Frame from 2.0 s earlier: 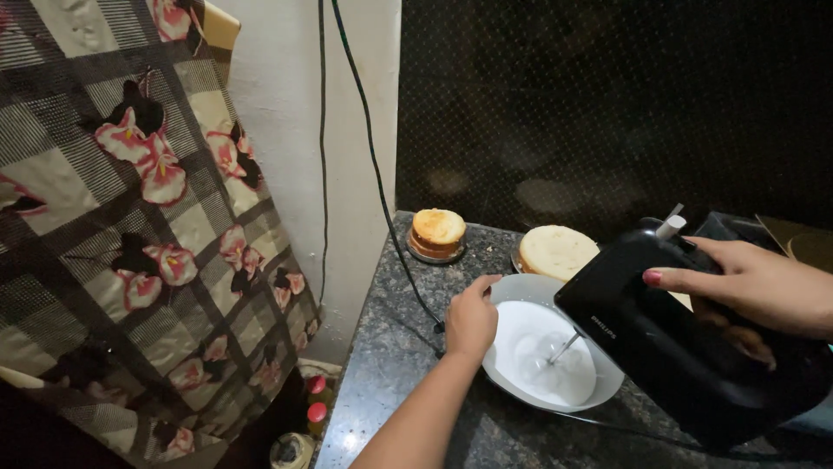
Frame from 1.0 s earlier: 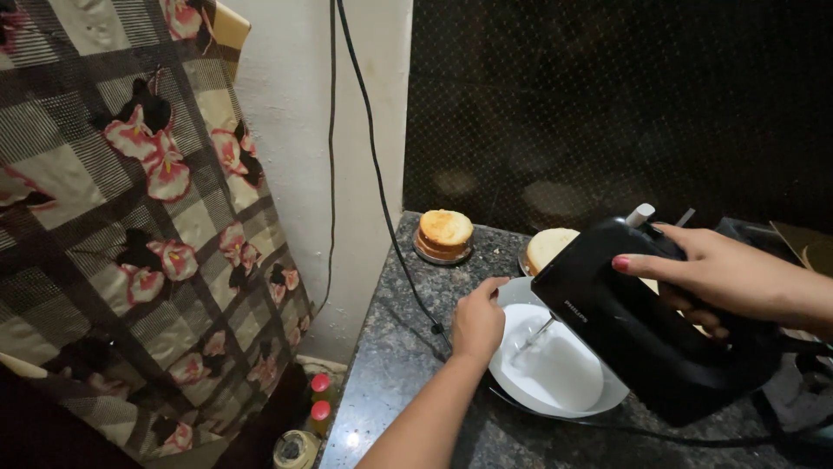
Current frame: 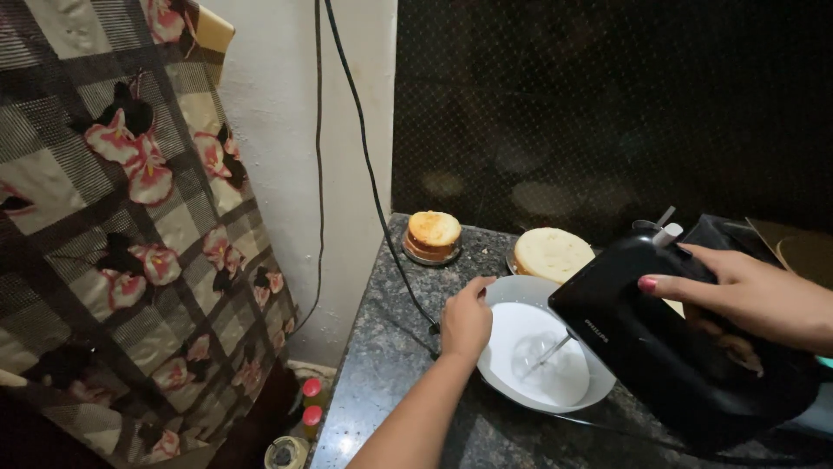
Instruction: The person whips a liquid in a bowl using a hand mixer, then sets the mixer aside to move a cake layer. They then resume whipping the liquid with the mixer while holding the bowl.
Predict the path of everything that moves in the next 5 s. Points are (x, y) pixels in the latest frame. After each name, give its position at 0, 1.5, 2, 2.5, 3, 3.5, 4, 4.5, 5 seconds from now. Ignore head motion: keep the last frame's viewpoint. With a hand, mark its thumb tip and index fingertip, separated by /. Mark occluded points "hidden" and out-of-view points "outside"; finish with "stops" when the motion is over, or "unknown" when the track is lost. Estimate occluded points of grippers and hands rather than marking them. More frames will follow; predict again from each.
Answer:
black electric hand mixer: (674, 339) (656, 336) (634, 315) (664, 336) (665, 330) (654, 322) (657, 338) (653, 339) (609, 337)
left hand: (481, 294)/(491, 278) (481, 294)/(492, 277) (481, 293)/(491, 278) (480, 295)/(492, 278) (483, 296)/(492, 279) (491, 264)/(483, 257) (694, 305)/(629, 257) (798, 379)/(683, 259) (593, 258)/(629, 258)
right hand: (642, 282)/(665, 273) (648, 252)/(642, 258) (631, 232)/(633, 235) (634, 283)/(641, 260) (630, 271)/(642, 256) (613, 258)/(632, 260) (623, 253)/(654, 268) (671, 241)/(655, 272) (620, 347)/(615, 336)

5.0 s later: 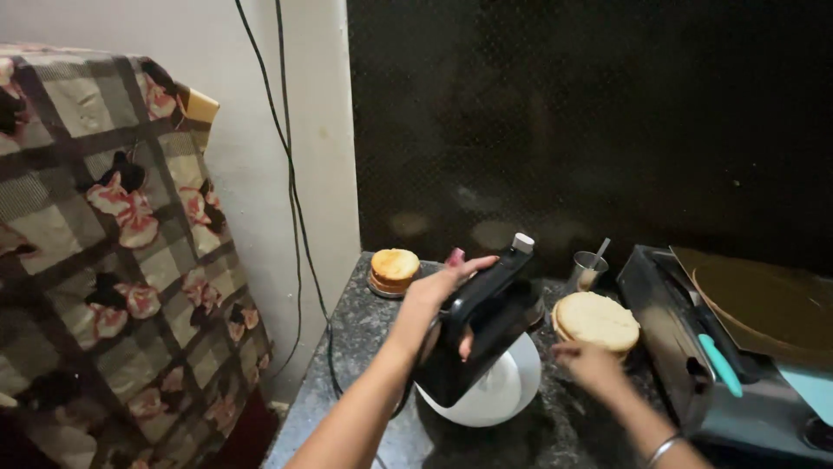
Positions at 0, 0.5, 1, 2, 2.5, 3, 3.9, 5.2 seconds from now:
black electric hand mixer: (478, 326) (462, 302) (452, 307) (477, 332) (476, 326) (468, 318) (444, 319) (440, 319)
left hand: (456, 264)/(496, 265) (389, 231)/(462, 246) (377, 238)/(448, 254) (404, 263)/(465, 274) (405, 259)/(478, 281) (398, 250)/(467, 275) (388, 256)/(444, 270) (389, 254)/(435, 267)
right hand: (560, 358)/(558, 349) (543, 386)/(549, 365) (542, 379)/(547, 365) (545, 382)/(546, 366) (544, 387)/(545, 378) (542, 392)/(543, 384) (540, 394)/(542, 390) (529, 386)/(532, 390)

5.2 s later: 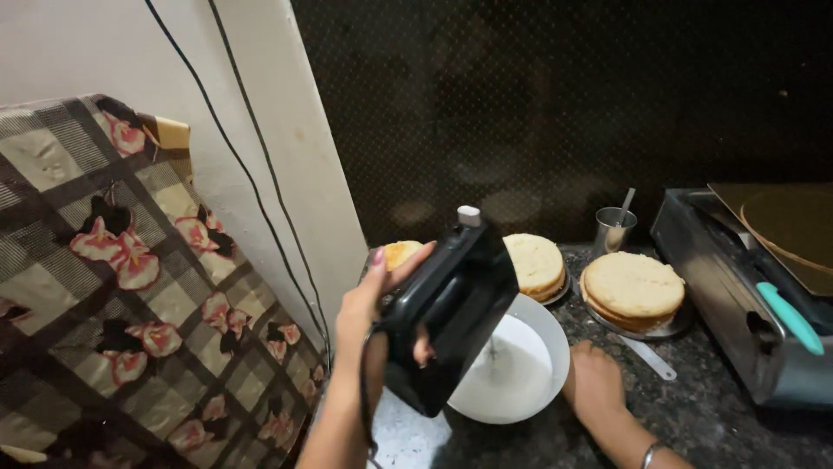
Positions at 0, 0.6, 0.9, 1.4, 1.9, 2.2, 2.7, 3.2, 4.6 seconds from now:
black electric hand mixer: (446, 315) (451, 314) (483, 337) (480, 307) (451, 343) (458, 310) (503, 339) (453, 315) (479, 344)
left hand: (374, 253)/(434, 257) (382, 250)/(438, 252) (416, 268)/(478, 274) (424, 238)/(475, 243) (385, 275)/(443, 284) (396, 250)/(446, 248) (442, 283)/(489, 278) (386, 258)/(440, 255) (415, 292)/(468, 285)

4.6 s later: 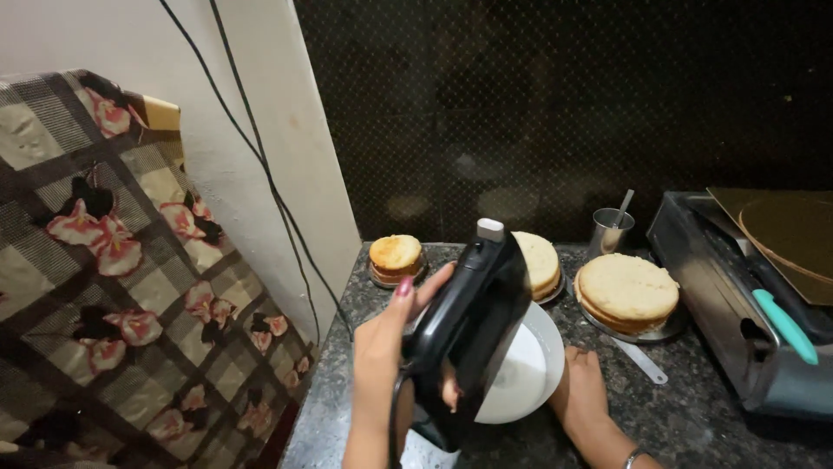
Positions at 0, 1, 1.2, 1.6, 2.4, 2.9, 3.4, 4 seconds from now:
black electric hand mixer: (466, 337) (443, 342) (440, 322) (482, 330) (463, 308) (455, 344) (475, 314) (443, 336)
left hand: (403, 282)/(457, 277) (378, 285)/(434, 283) (374, 268)/(427, 260) (424, 265)/(471, 259) (412, 247)/(458, 242) (396, 273)/(440, 270) (420, 256)/(466, 244) (376, 279)/(432, 268)

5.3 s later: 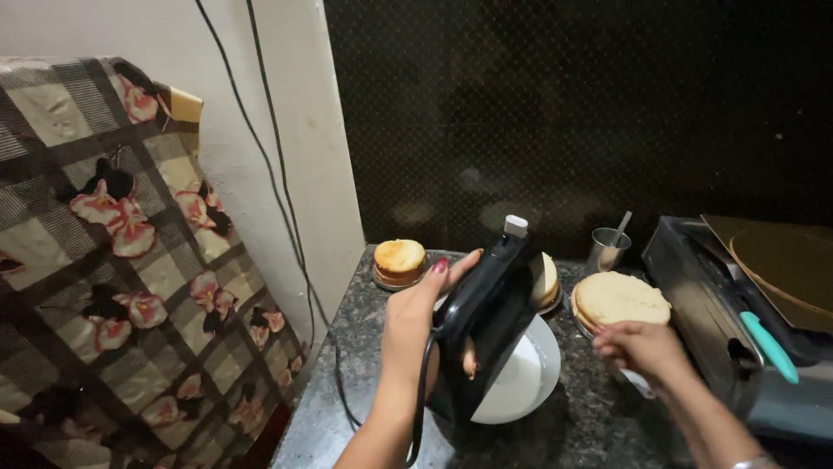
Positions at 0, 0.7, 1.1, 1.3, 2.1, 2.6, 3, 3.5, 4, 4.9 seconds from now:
black electric hand mixer: (484, 328) (514, 328) (553, 329) (549, 326) (553, 309) (580, 318) (558, 312) (543, 304) (563, 301) (531, 291)
left hand: (435, 264)/(486, 262) (510, 287)/(519, 258) (426, 278)/(421, 275) (418, 291)/(416, 291) (417, 295)/(419, 308) (412, 293)/(413, 306) (413, 293)/(412, 301) (415, 296)/(416, 306) (412, 309)/(413, 304) (412, 307)/(417, 297)
right hand: (607, 336)/(601, 334) (540, 238)/(529, 240) (504, 282)/(516, 268) (497, 279)/(515, 266) (520, 266)/(535, 258) (564, 284)/(573, 271) (542, 280)/(553, 267) (521, 274)/(537, 265) (538, 263)/(563, 240) (510, 241)/(521, 224)

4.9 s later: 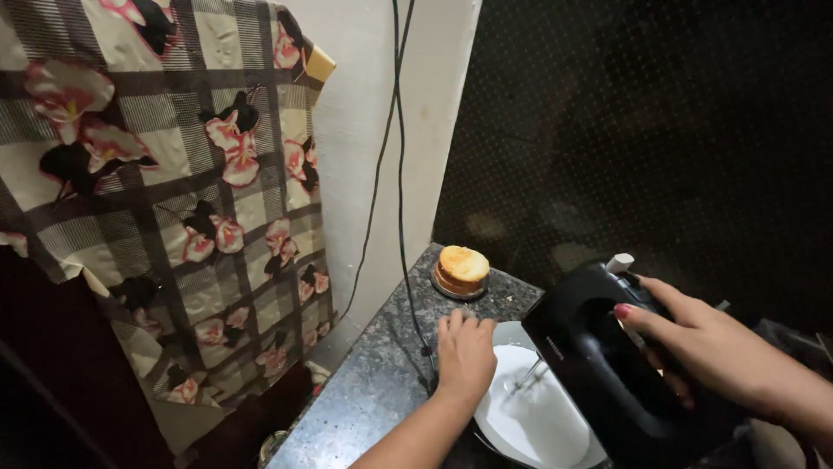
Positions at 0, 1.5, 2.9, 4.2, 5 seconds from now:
black electric hand mixer: (627, 371) (636, 388) (657, 389) (656, 399) (664, 411)
right hand: (626, 312)/(634, 297) (638, 334)/(651, 313) (662, 331)/(670, 320) (660, 336)/(667, 320) (659, 346)/(669, 320)

